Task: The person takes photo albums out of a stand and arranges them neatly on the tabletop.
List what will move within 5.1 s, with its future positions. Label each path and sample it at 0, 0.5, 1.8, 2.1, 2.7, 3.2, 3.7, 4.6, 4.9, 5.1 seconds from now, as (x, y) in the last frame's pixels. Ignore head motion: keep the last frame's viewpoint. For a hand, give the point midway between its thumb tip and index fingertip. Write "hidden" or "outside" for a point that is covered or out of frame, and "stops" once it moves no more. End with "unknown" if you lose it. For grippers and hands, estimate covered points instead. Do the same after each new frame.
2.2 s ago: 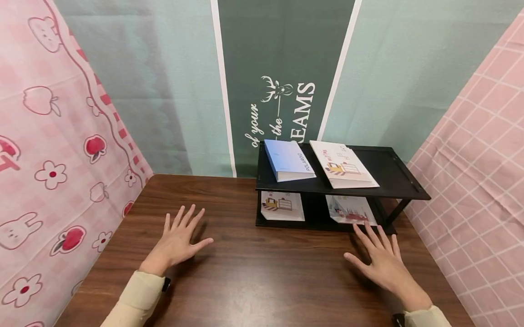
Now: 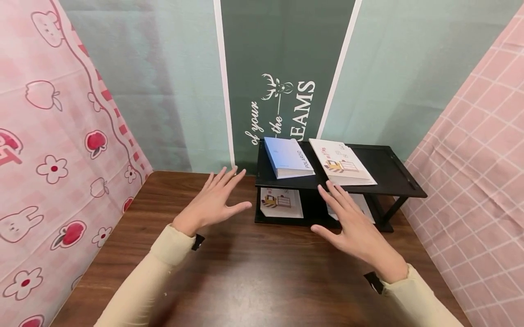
blue Polaroid photo album: (289, 157) (289, 157) (288, 157) (288, 157) (288, 157) (288, 156) (288, 153) (283, 152) (277, 153) (275, 153)
left hand: (252, 187) (268, 174) (281, 164) (281, 165) (280, 164) (280, 162) (282, 157) (271, 156) (264, 159) (260, 161)
right hand: (323, 209) (314, 188) (313, 167) (313, 169) (312, 169) (312, 168) (310, 170) (307, 172) stops

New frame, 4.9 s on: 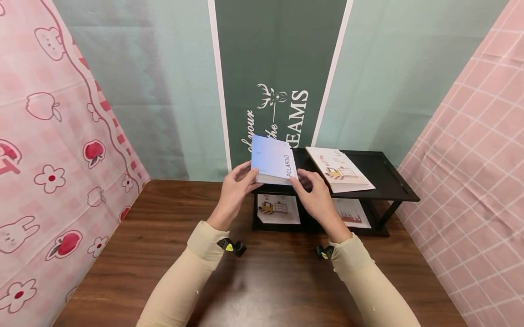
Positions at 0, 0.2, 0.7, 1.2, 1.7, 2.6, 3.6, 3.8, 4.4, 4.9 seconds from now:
blue Polaroid photo album: (273, 159) (270, 159) (262, 162) (244, 168) (222, 176) (212, 192) (217, 199) stops
left hand: (260, 166) (256, 167) (247, 173) (226, 181) (203, 189) (196, 201) (204, 205) stops
right hand: (300, 176) (300, 176) (289, 181) (269, 189) (247, 195) (233, 209) (236, 214) stops

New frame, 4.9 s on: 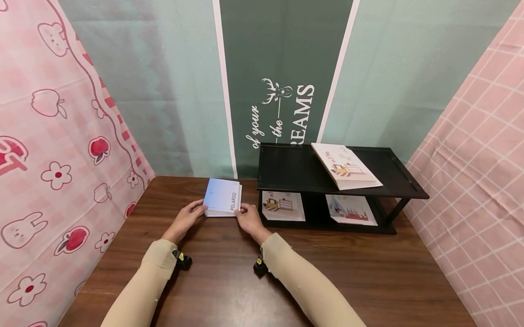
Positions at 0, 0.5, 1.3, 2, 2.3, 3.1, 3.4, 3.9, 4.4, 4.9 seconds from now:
left hand: (209, 204) (209, 204) (210, 200) (228, 195) (240, 191) (274, 178) (290, 176) (311, 175) (326, 174) (336, 172)
right hand: (241, 210) (242, 210) (240, 222) (252, 221) (270, 218) (318, 194) (339, 183) (371, 168) (379, 171) (382, 176)

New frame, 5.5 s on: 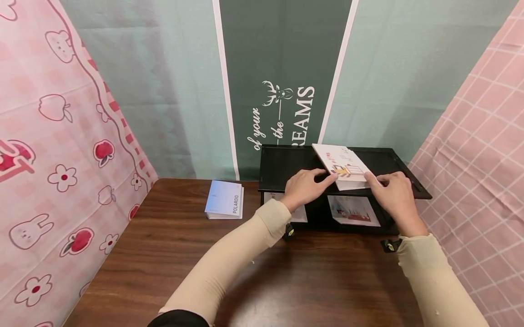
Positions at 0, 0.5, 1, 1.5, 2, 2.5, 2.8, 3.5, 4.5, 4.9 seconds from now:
white illustrated photo album: (343, 165) (343, 165) (340, 163) (339, 161) (338, 156) (339, 155) (335, 157) (317, 158) (280, 172) (267, 177)
left hand: (338, 174) (337, 174) (335, 172) (333, 170) (330, 167) (325, 165) (320, 168) (299, 171) (260, 189) (246, 197)
right hand: (382, 179) (379, 179) (376, 177) (376, 173) (371, 170) (371, 173) (367, 177) (348, 180) (312, 195) (298, 200)

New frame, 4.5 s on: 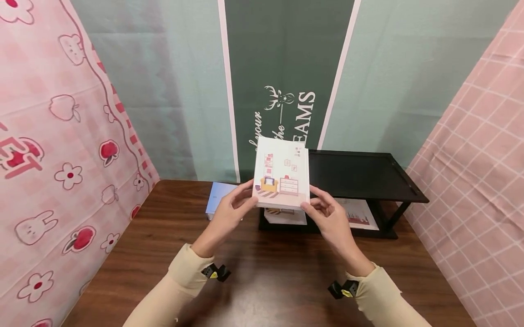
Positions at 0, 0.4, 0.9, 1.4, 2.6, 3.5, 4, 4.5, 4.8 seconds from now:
white illustrated photo album: (282, 174) (269, 178) (251, 186) (233, 194) (208, 215) (198, 232) (195, 239) (194, 242) (193, 243)
left hand: (262, 190) (248, 198) (229, 206) (210, 216) (185, 234) (175, 249) (170, 254) (169, 258) (167, 258)
right hand: (312, 196) (298, 201) (280, 208) (262, 216) (233, 237) (224, 256) (219, 263) (217, 267) (215, 267)

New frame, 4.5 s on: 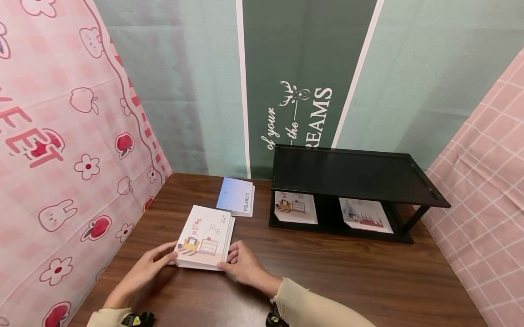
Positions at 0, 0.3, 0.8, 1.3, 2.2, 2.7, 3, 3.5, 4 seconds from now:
left hand: (180, 251) (178, 251) (176, 251) (175, 251) (178, 252) (177, 253) (177, 251) (178, 242) (186, 232)
right hand: (227, 263) (225, 263) (223, 262) (222, 263) (222, 264) (223, 264) (224, 264) (224, 263) (235, 253)

